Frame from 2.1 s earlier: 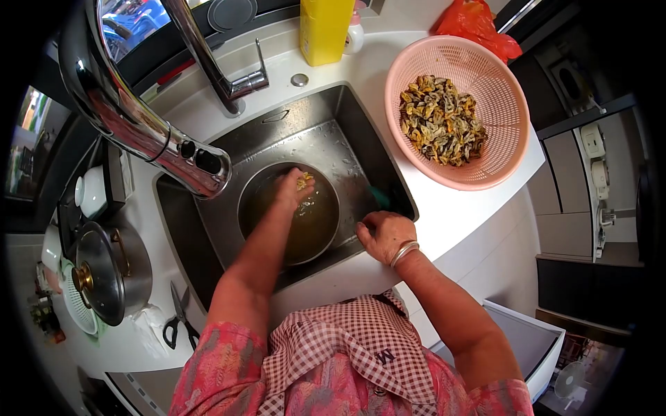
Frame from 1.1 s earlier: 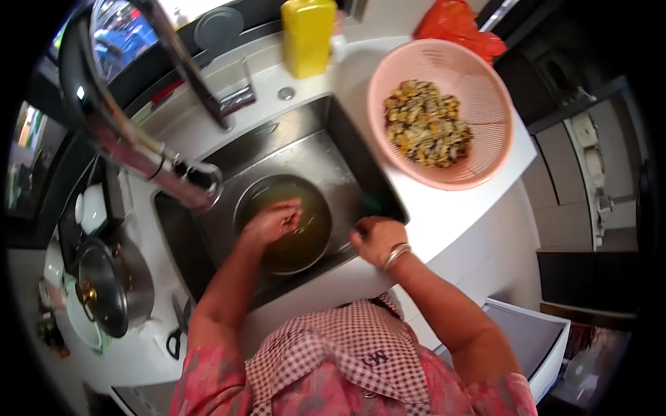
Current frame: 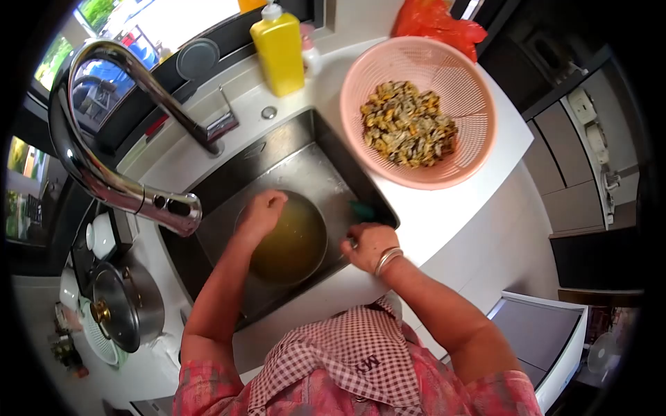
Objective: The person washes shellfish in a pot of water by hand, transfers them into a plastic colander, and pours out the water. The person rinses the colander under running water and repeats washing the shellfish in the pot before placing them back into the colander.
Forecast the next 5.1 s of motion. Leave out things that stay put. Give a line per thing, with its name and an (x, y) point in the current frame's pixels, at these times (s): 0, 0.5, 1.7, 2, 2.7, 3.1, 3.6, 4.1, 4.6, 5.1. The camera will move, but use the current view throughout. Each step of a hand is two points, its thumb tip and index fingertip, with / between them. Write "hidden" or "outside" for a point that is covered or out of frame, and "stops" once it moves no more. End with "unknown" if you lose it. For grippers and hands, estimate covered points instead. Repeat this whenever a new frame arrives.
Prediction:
cream and steel bowl: (283, 238) (283, 238) (283, 238) (283, 238) (283, 238) (283, 238) (283, 238) (283, 238) (282, 230) (257, 217)
left hand: (284, 199)/(285, 195) (292, 260)/(291, 252) (322, 137)/(321, 128) (334, 146)/(332, 134) (305, 256)/(303, 248) (296, 235)/(298, 228) (303, 244)/(305, 239) (265, 237)/(261, 222) (255, 259)/(259, 259) (220, 239)/(207, 215)

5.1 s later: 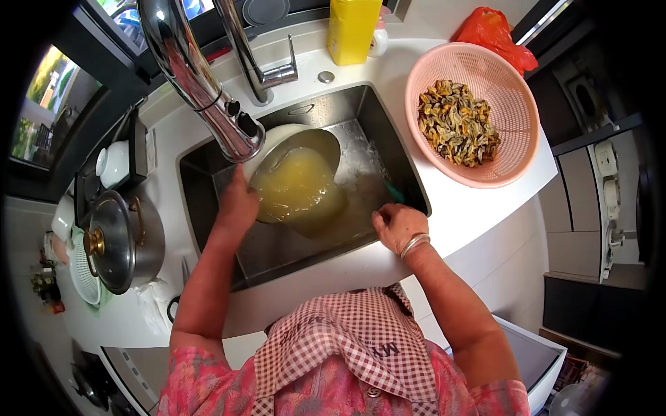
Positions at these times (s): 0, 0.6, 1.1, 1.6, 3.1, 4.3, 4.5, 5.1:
cream and steel bowl: (291, 175) (269, 162) (249, 167) (269, 186) (285, 192) (302, 201) (311, 213) (305, 193)
pink plastic colander: (472, 115) (472, 115) (472, 115) (472, 115) (536, 79) (323, 154) (316, 178) (387, 163)
pile of shellfish meat: (457, 123) (457, 123) (457, 123) (457, 123) (513, 81) (295, 196) (301, 210) (304, 203)
left hand: (248, 188)/(240, 160) (218, 192)/(204, 159) (207, 205)/(186, 171) (263, 240)/(270, 227) (274, 243)/(283, 234) (283, 244)/(290, 235) (289, 237)/(294, 226) (286, 232)/(293, 228)
right hand: (377, 215)/(384, 218) (376, 215)/(383, 219) (377, 216)/(384, 219) (389, 211)/(391, 212) (552, 153)/(548, 148) (378, 210)/(392, 170) (377, 217)/(390, 185) (417, 223)/(432, 204)

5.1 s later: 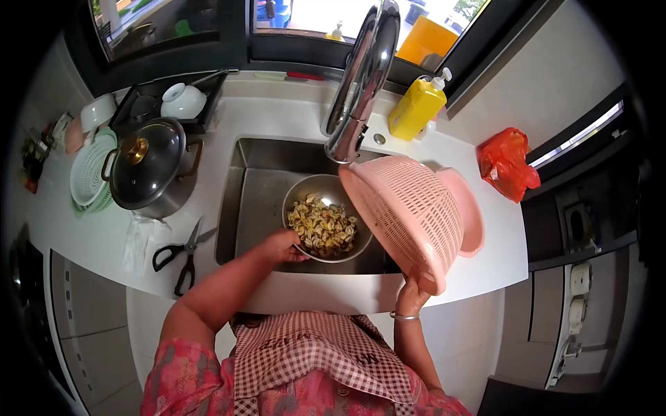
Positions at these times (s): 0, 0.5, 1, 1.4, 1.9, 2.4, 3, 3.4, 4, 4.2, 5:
cream and steel bowl: (327, 218) (308, 212) (314, 208) stops
pink plastic colander: (404, 218) (421, 209) (421, 206) (416, 219) (474, 230) (509, 242) (535, 276) (526, 280) (515, 248) (514, 250) (490, 227)
pink plastic basin: (464, 211) (464, 211) (464, 211) (464, 211) (464, 211) (464, 211) (463, 212) (445, 202) (411, 184) (418, 184) (355, 205)
pile of shellfish meat: (322, 226) (304, 220) (323, 211) stops
left hand: (300, 240)/(306, 241) (283, 232)/(287, 233) (339, 217)/(338, 206) (378, 235)/(376, 231) (376, 244)/(371, 239) (387, 128)/(380, 107) (446, 204)/(427, 194) (411, 203)/(410, 202) (371, 192)/(383, 159) (371, 196)/(389, 165) (320, 224)/(321, 223)
right hand: (412, 266)/(427, 256) (408, 267)/(406, 262) (414, 268)/(429, 257) (421, 278)/(423, 268) (455, 283)/(476, 279) (478, 291)/(487, 283) (499, 306)/(497, 302) (492, 309)/(491, 304) (483, 290)/(481, 283) (483, 291)/(479, 284) (473, 277)/(486, 272)

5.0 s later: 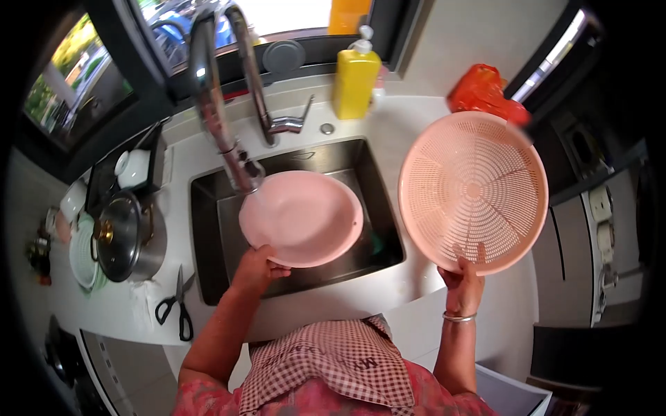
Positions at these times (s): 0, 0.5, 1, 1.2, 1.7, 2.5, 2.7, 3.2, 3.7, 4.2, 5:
pink plastic colander: (473, 192) (446, 187) (332, 210) (279, 232) (266, 208) (265, 254) (237, 252) (309, 197) (292, 240) (295, 241) (351, 193)
pink plastic basin: (301, 218) (258, 249) (180, 216) (153, 238) (128, 251) (106, 276) (105, 278) (130, 268) (128, 276) (152, 283) (181, 319)
left hand: (273, 248)/(279, 243) (246, 269)/(255, 263) (197, 246)/(184, 225) (190, 251)/(156, 222) (152, 288)/(146, 276) (135, 317)/(127, 300) (134, 323)/(126, 306) (154, 312)/(150, 296) (156, 315)/(155, 300) (171, 316)/(174, 301) (203, 315)/(172, 301)
right hand: (463, 259)/(482, 245) (447, 260)/(468, 240) (368, 257)/(365, 252) (325, 260)/(322, 260) (304, 243)/(303, 240) (321, 257)/(319, 265) (288, 250)/(286, 252) (355, 226)/(355, 219) (351, 249)/(346, 252) (347, 251)/(347, 257) (412, 246)/(429, 210)

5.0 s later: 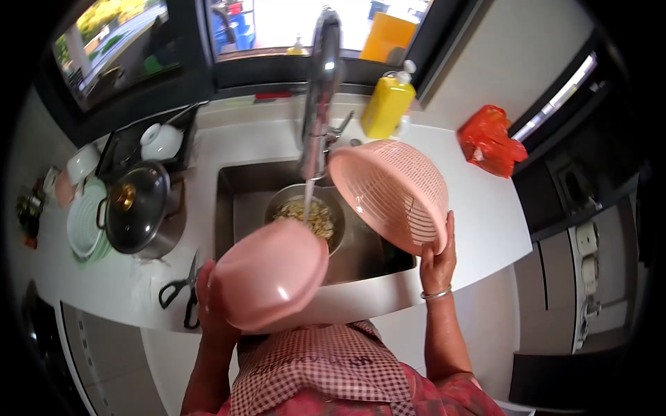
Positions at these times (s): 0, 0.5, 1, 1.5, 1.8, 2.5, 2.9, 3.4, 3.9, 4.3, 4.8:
pink plastic colander: (390, 196) (482, 175) (459, 200) (449, 206) (449, 206) (455, 206) (435, 208) (337, 231) (336, 228) (330, 226) (346, 214)
pink plastic basin: (266, 274) (360, 248) (426, 256) hidden hidden hidden hidden (435, 213) stops
left hand: (238, 293)/(214, 272) (313, 265)/(313, 227) (417, 210)/(413, 214) (380, 234)/(376, 236) (341, 255)/(340, 251) (367, 235)/(366, 224) (317, 236)/(321, 230) (282, 211)/(281, 196) (291, 208)/(289, 209) (287, 201)/(283, 201) (249, 209)/(246, 202)
right hand: (434, 244)/(452, 214) (485, 235)/(491, 223) (486, 246)/(481, 239) (486, 237)/(479, 238) (485, 241)/(479, 246) (482, 249)/(482, 251) (500, 237)/(502, 231) (397, 240)/(404, 234) (388, 242)/(392, 228) (381, 243)/(384, 225) (402, 241)/(407, 236)

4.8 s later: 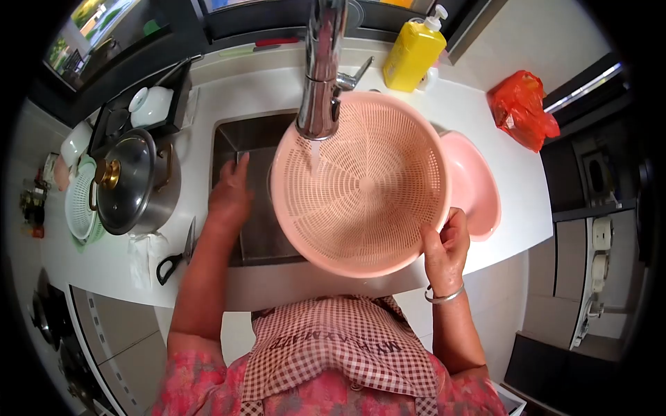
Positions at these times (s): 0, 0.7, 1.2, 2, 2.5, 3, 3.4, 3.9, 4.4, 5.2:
pink plastic colander: (360, 184) (330, 182) (348, 173) (317, 165) (309, 155) (308, 158) (331, 153) (306, 144) (302, 150) (311, 163)
left hand: (245, 173)/(242, 165) (312, 220)/(308, 220) (246, 168)/(243, 179) (311, 198)/(309, 198) (329, 198)/(323, 197) (305, 182)/(300, 185) (246, 197)/(235, 186) (264, 208)/(238, 168) (260, 204)/(261, 192) (318, 188)/(315, 188)
right hand: (427, 224)/(434, 218) (394, 227)/(404, 222) (410, 217)/(416, 208) (382, 202)/(390, 195) (377, 193)/(384, 184) (378, 192)/(384, 184) (394, 193)/(397, 180) (318, 170)/(310, 167) (348, 180)/(336, 177) (357, 191)/(350, 188)

